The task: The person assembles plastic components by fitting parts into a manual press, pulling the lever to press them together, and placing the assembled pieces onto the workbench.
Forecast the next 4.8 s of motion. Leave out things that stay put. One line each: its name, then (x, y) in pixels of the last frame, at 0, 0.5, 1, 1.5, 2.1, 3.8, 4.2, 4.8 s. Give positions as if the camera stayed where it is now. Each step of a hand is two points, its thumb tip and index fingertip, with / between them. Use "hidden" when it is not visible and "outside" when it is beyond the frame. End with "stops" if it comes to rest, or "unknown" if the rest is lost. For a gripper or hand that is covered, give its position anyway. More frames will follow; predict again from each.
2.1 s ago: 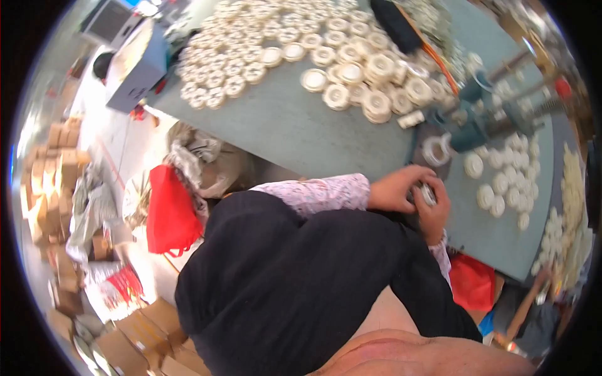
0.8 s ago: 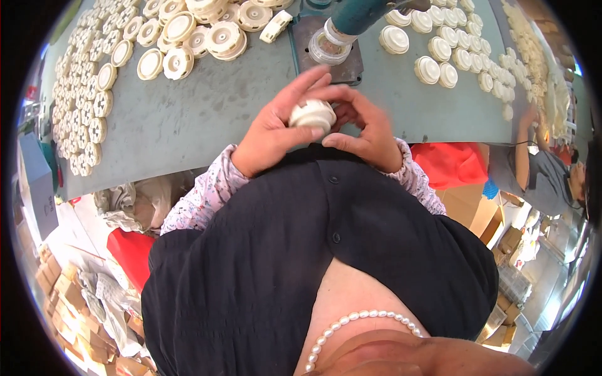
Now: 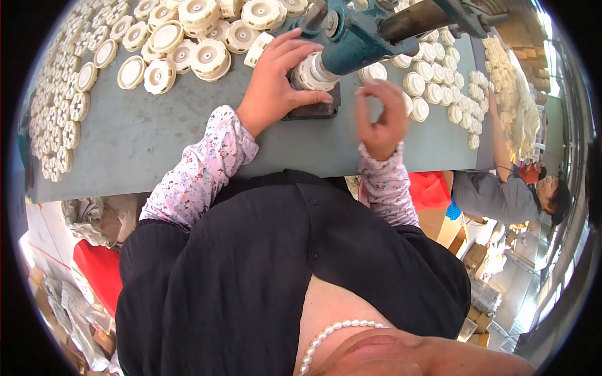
metal press lever with red knob: hidden hidden hidden (469, 82) (407, 128) hidden hidden (474, 61)
cream plastic wheel: (373, 72) (373, 72) (373, 72) (373, 72) (373, 72) (312, 77) stops
left hand: (325, 98)/(320, 51) (312, 99)/(323, 58) (331, 98)/(316, 57) (323, 98)/(316, 56) (321, 98)/(315, 38) (312, 100)/(316, 56) (313, 99)/(315, 57) (323, 97)/(323, 51)

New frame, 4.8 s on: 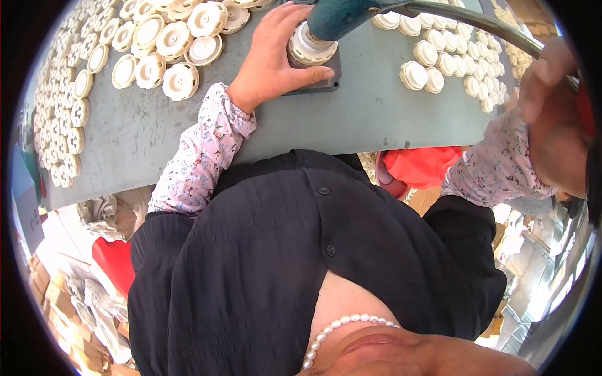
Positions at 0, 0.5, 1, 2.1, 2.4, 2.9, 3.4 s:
metal press lever with red knob: (489, 25) (437, 82) (485, 58) hidden hidden hidden hidden
cream plastic wheel: (311, 46) (309, 47) (306, 43) (256, 24) stops
cream plastic wheel: hidden hidden hidden (321, 43) (314, 47) (309, 43) (311, 42)
left hand: (325, 67)/(320, 19) (318, 72)/(310, 23) (317, 65)/(311, 23) (334, 83)/(306, 6) (331, 69)/(311, 14) (317, 68)/(312, 21) (307, 69)/(321, 26)

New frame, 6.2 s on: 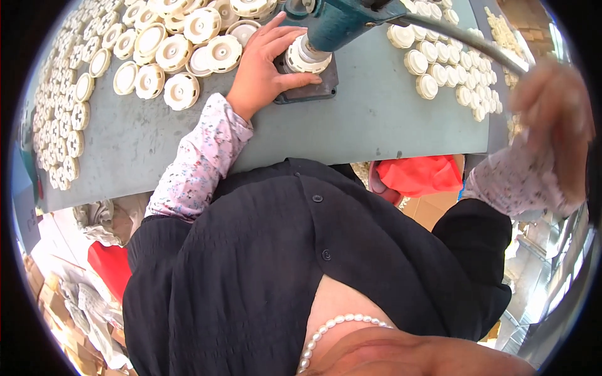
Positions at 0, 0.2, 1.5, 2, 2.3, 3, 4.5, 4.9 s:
metal press lever with red knob: (470, 39) (466, 52) (462, 58) (439, 76) (376, 66) outside hidden hidden
cream plastic wheel: (309, 55) (311, 56) (310, 57) (310, 56) (309, 53) (243, 21) hidden hidden
cream plastic wheel: (427, 86) (427, 86) (427, 86) (427, 86) (427, 86) (431, 90) (307, 74) (310, 76)
left hand: (312, 78)/(307, 34) (308, 79)/(314, 36) (310, 73)/(315, 33) (299, 78)/(313, 39) (309, 77)/(305, 25) (312, 71)/(283, 11) (303, 97)/(305, 51) (303, 98)/(319, 57)

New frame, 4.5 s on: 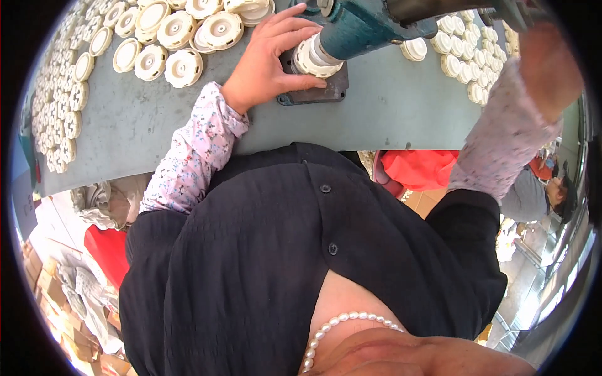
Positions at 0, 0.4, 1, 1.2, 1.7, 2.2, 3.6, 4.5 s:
metal press lever with red knob: hidden hidden (425, 124) hidden hidden hidden (530, 49) hidden
cream plastic wheel: (317, 56) (320, 59) (334, 59) (302, 24) (231, 29) (231, 29) hidden hidden
cream plastic wheel: (414, 49) (414, 49) (414, 49) (414, 49) (418, 44) (353, 66) (328, 55) (267, 9)
left hand: (313, 80)/(318, 33) (313, 81)/(332, 39) (335, 85)/(341, 37) (306, 44)/(301, 1) (343, 72)/(334, 13) (337, 98)/(327, 20) (318, 81)/(337, 33) (276, 23)/outside

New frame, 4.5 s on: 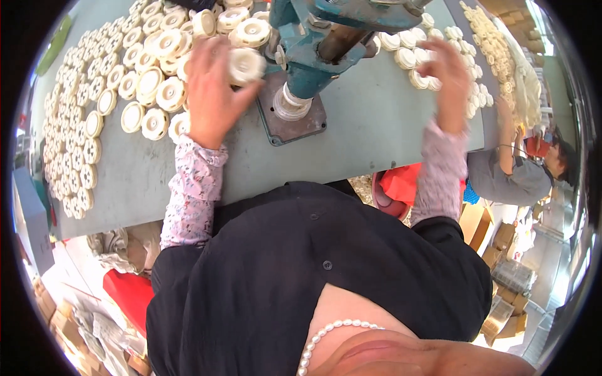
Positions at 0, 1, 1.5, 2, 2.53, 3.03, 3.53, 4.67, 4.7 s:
metal press lever with red knob: hidden hidden hidden (451, 43) (370, 118) (372, 110) hidden outside outside
cream plastic wheel: hidden (333, 108) (295, 99) (298, 97) (297, 98) (297, 96) (287, 98) hidden hidden
left hand: (252, 80)/(232, 45) (312, 134)/(289, 66) (308, 121)/(297, 77) (302, 122)/(302, 78) (302, 122)/(296, 78) (305, 119)/(293, 72) (293, 112)/(266, 48) (287, 131)/(281, 92) (286, 127)/(281, 86)
right hand: (438, 48)/(426, 40) (342, 122)/(347, 105) (390, 76)/(397, 67) (540, 121)/(498, 84) (345, 186)/(371, 187) (343, 182)/(370, 183) (503, 144)/(497, 77) (305, 120)/(299, 117) (302, 119)/(297, 115)

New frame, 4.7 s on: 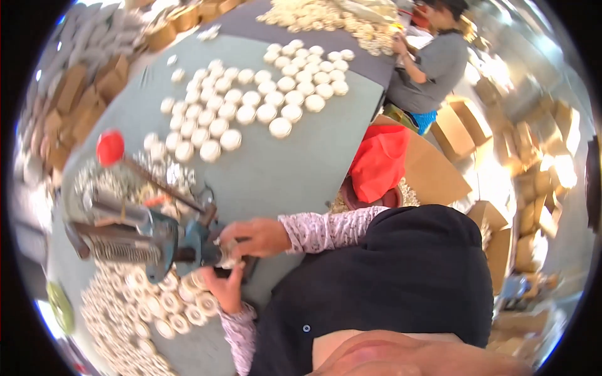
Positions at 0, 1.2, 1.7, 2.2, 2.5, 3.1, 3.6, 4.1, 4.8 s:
metal press lever with red knob: (155, 180) (240, 237) (234, 230) (225, 222) (227, 229) (261, 221) (257, 226) (255, 232) (254, 219)
cream plastic wheel: (228, 253) (221, 253) (220, 250) (216, 246) (213, 249) (226, 247) (226, 246) (228, 245) (223, 250)
left hand: (242, 262)/(215, 245) (229, 257)/(207, 240) (226, 254)/(206, 239) (225, 255)/(209, 235) (223, 254)/(199, 238) (242, 251)/(211, 236) (244, 247)/(212, 241) (241, 257)/(217, 235) (236, 254)/(214, 244)
right hand: (243, 251)/(236, 255) (287, 296)/(301, 268) (278, 281)/(291, 267) (278, 293)/(289, 268) (278, 299)/(289, 272) (307, 289)/(320, 267) (311, 288)/(319, 269) (310, 286)/(317, 270) (339, 282)/(332, 277)

